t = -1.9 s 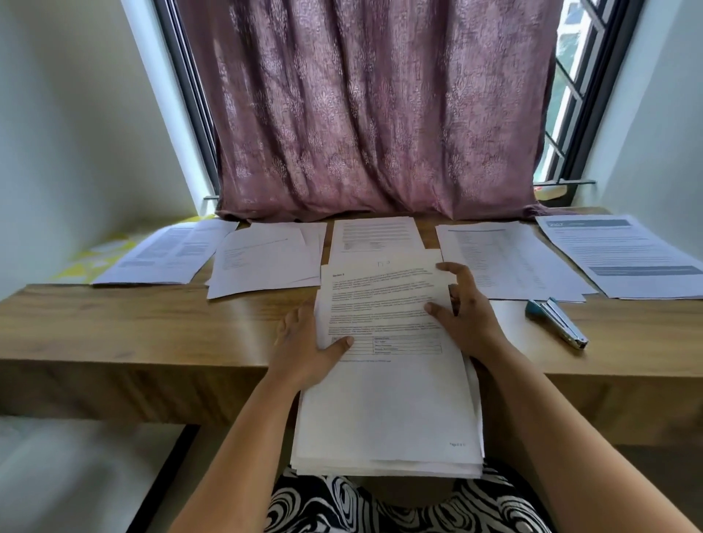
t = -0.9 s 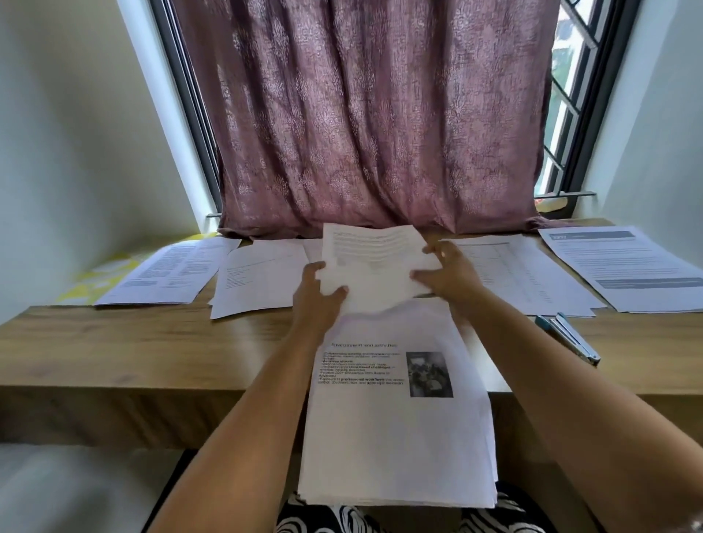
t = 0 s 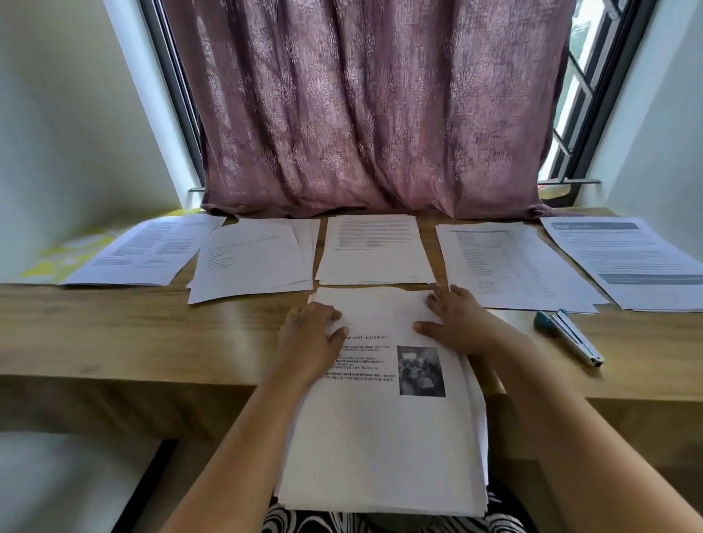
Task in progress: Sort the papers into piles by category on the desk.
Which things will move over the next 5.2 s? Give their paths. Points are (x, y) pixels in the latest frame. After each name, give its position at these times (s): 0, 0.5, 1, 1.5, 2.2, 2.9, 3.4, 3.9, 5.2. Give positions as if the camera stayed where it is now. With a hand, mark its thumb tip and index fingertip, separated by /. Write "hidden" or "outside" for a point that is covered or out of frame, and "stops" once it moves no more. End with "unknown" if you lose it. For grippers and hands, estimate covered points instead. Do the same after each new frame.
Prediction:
sheet with photo: (384, 385) (358, 293) (247, 222) (250, 262) (250, 262) hidden hidden hidden hidden
sheet with short paragraph: hidden (350, 387) (350, 387) (350, 387) (379, 375) (254, 248) (258, 263) (258, 263) hidden
sheet with heading and paragraph: hidden hidden hidden hidden hidden (372, 384) (372, 384) (384, 384) (247, 258)
left hand: (344, 325)/(338, 313) (317, 325)/(284, 287) (213, 277)/(189, 254) (256, 273)/(247, 259) (339, 320)/(298, 277) (221, 273)/(207, 265) (331, 304)/(327, 288) (355, 334)/(333, 297) (316, 298)/(305, 278)
right hand: (412, 322)/(425, 294) (408, 229)/(423, 206) (301, 252)/(307, 252) (385, 258)/(372, 250) (415, 293)/(410, 269) (288, 270)/(299, 261) (438, 269)/(432, 262) (416, 323)/(411, 297) (413, 329)/(431, 301)

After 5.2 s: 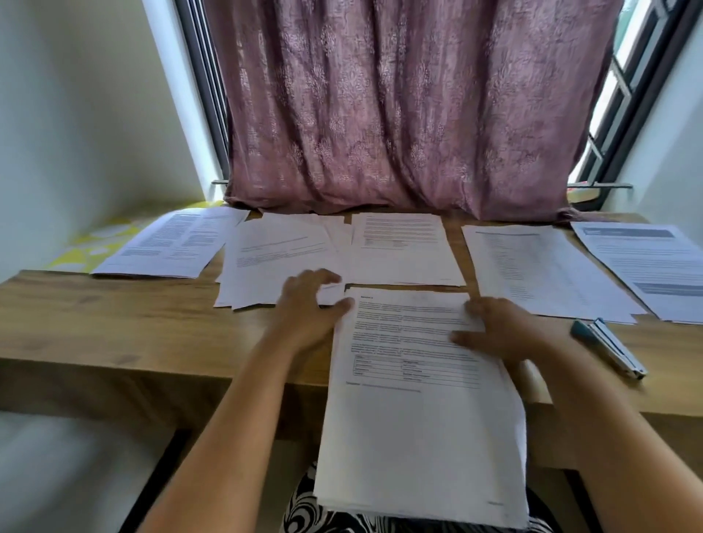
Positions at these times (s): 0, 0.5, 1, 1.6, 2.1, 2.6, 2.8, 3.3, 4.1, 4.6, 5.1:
sheet with text and small table: (420, 390) (424, 272) (402, 211) (407, 248) stops
letter-style printed sheet: hidden (428, 411) (428, 411) (426, 387) (397, 278) (188, 235) (158, 244) (172, 248) stops
two-column sheet with grid: hidden hidden hidden hidden (441, 322) (441, 322) (441, 322) (441, 322) (415, 397) (412, 389) (310, 250)
left hand: (352, 297)/(340, 276) (383, 320)/(340, 257) (362, 251)/(359, 242) (388, 298)/(370, 286) (340, 323)/(311, 291) (130, 274)/(115, 277) (100, 270)/(71, 273) (138, 273)/(98, 257) (384, 340)/(368, 307) (383, 336)/(353, 294) (255, 320)/(248, 306)
right hand: (448, 332)/(464, 304) (473, 233)/(494, 220) (439, 251)/(448, 243) (447, 334)/(454, 300) (438, 216)/(447, 209) (225, 248)/(241, 248) (194, 253)/(202, 247) (208, 221)/(219, 226) (445, 327)/(460, 298) (461, 324)/(464, 289) (370, 197)/(394, 172)

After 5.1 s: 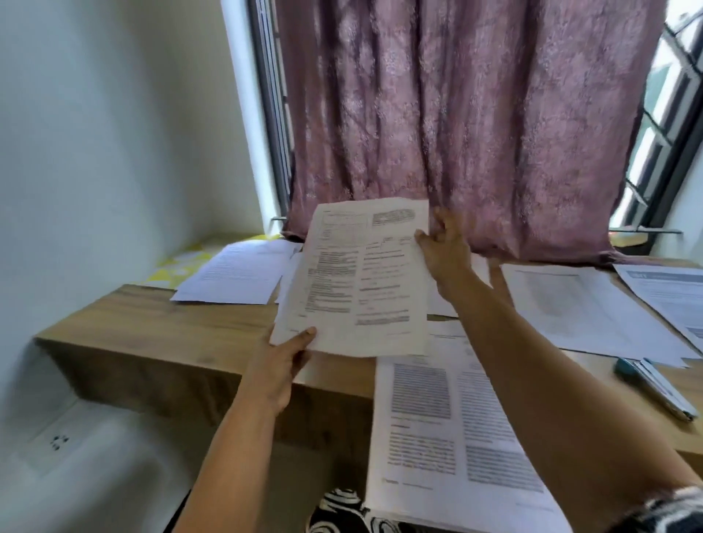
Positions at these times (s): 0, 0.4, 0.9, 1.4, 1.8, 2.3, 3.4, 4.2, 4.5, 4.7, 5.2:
two-column sheet with grid: (357, 277) (241, 252) (233, 270) (230, 276) (230, 276) (230, 276) (230, 276) (230, 276) (230, 276) (230, 276) hidden
two-column article title page: (456, 423) (456, 423) (456, 423) (456, 423) (456, 423) (456, 423) (453, 416) (392, 309) (295, 274) (257, 268) (227, 272)
left hand: (313, 331)/(306, 320) (194, 293)/(184, 294) (209, 308)/(193, 288) (268, 301)/(253, 291) (420, 355)/(403, 333) (422, 356)/(403, 333) (425, 354)/(391, 319) (350, 351)/(333, 337) (254, 331)/(246, 331) (223, 314)/(214, 318) (205, 295)/(171, 293)
right hand: (413, 233)/(434, 212) (274, 275)/(292, 270) (240, 293)/(256, 268) (407, 277)/(407, 274) (481, 359)/(492, 335) (482, 356)/(492, 331) (497, 353)/(506, 342) (450, 257)/(454, 264) (338, 285)/(338, 295) (297, 300)/(300, 294) (250, 288)/(261, 286)

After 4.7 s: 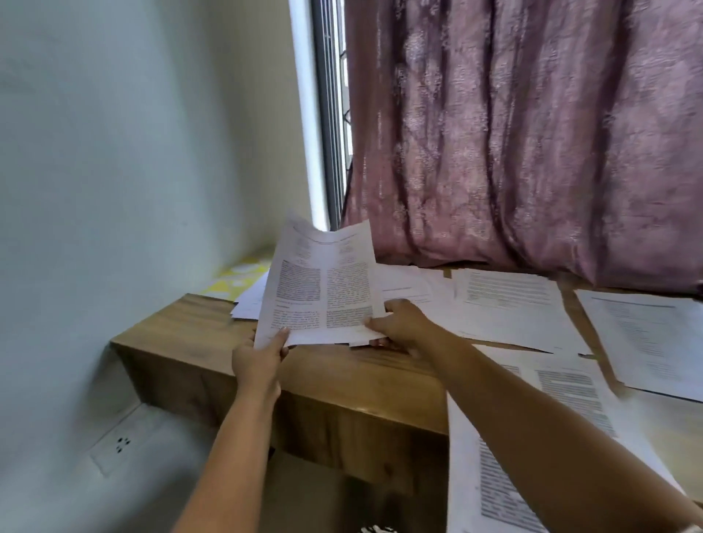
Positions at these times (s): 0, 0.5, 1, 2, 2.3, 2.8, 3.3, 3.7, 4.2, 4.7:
two-column article title page: (321, 286) (287, 287) (286, 289) (286, 289) (286, 289) (286, 289) (286, 289) hidden hidden hidden
dense two-column text sheet: (538, 440) (538, 440) (538, 440) (540, 463) (544, 463) (538, 406) (374, 296) (297, 262) (274, 289) (274, 297)
left hand: (289, 332)/(280, 335) (270, 310)/(238, 307) (261, 316)/(249, 303) (480, 390)/(495, 388) (477, 391)/(495, 384) (467, 370)/(423, 329) (333, 332)/(331, 329) (230, 316)/(217, 329) (296, 309)/(265, 299) (291, 316)/(278, 309)
right hand: (363, 321)/(365, 315) (310, 304)/(320, 302) (344, 298)/(365, 283) (582, 395)/(581, 374) (589, 405)/(586, 354) (576, 350)/(587, 315) (422, 310)/(455, 278) (329, 303)/(329, 290) (304, 300)/(317, 285) (421, 269)/(419, 269)

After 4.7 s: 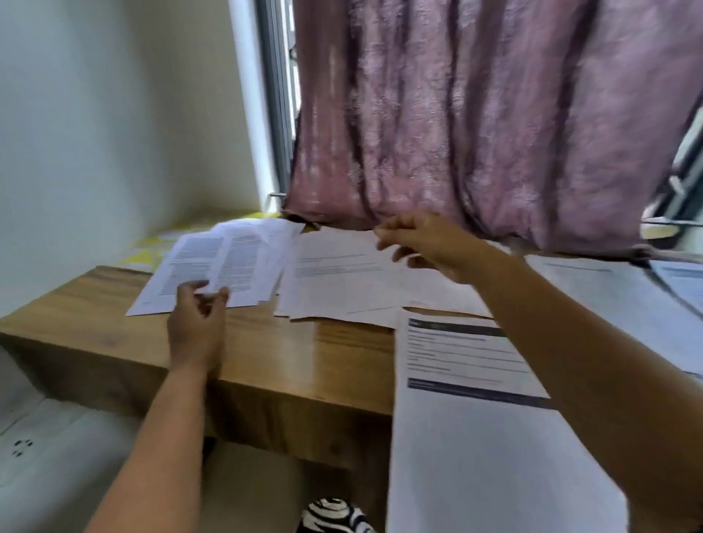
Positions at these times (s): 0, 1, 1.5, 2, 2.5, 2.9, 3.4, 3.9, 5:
dense two-column text sheet: (203, 269) (245, 280) stops
short form with dark bands: (489, 423) (489, 423) (481, 421) (577, 286) outside outside outside stops
text sheet with dark bands: hidden hidden hidden (459, 391) (459, 391) (459, 391) (459, 391) (485, 427) outside
left hand: (227, 291)/(211, 284) (447, 371)/(422, 339) (444, 366)/(409, 328) (498, 333)/(473, 328) outside outside outside/(689, 302) (470, 403)/(446, 369) outside
right hand: (377, 235)/(376, 235) (524, 379)/(542, 324) (526, 379)/(529, 351) (664, 277)/(655, 279) outside outside outside (518, 388)/(516, 337) outside

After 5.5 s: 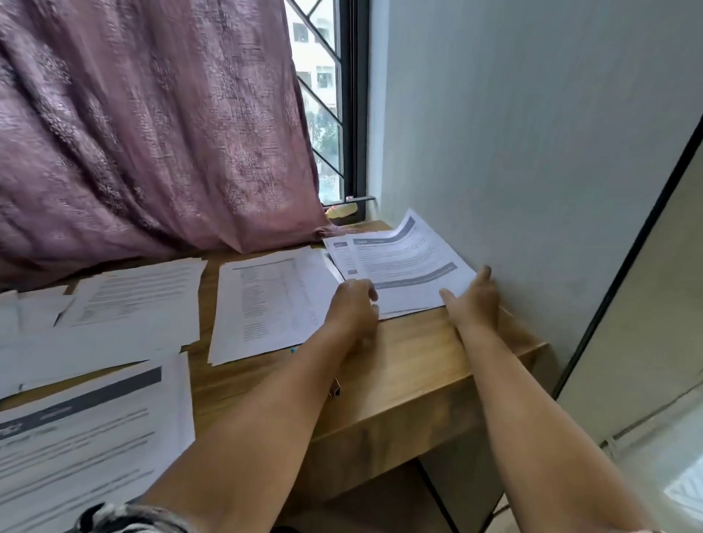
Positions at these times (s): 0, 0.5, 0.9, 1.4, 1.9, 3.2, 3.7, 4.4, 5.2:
text sheet with dark bands: (401, 264) (395, 270) (389, 274) (389, 274) (389, 274) hidden hidden hidden hidden
text sheet with dark bands: (88, 451) (88, 451) (88, 451) (156, 375) (259, 227) (399, 271) stops
sheet with columned list: hidden hidden hidden outside outside outside outside outside (226, 308)
left hand: (373, 301)/(375, 294) (283, 319)/(286, 293) outside outside (173, 293)/(178, 281) (274, 319)/(256, 288) outside (1, 477)/outside (240, 334)/(212, 304)
right hand: (443, 292)/(476, 273) (390, 303)/(401, 285) (95, 442)/(131, 360) (90, 389)/(122, 320) (316, 298)/(340, 254) (292, 345)/(293, 331) (123, 429)/(153, 370) (170, 318)/(209, 276) (327, 315)/(331, 304)

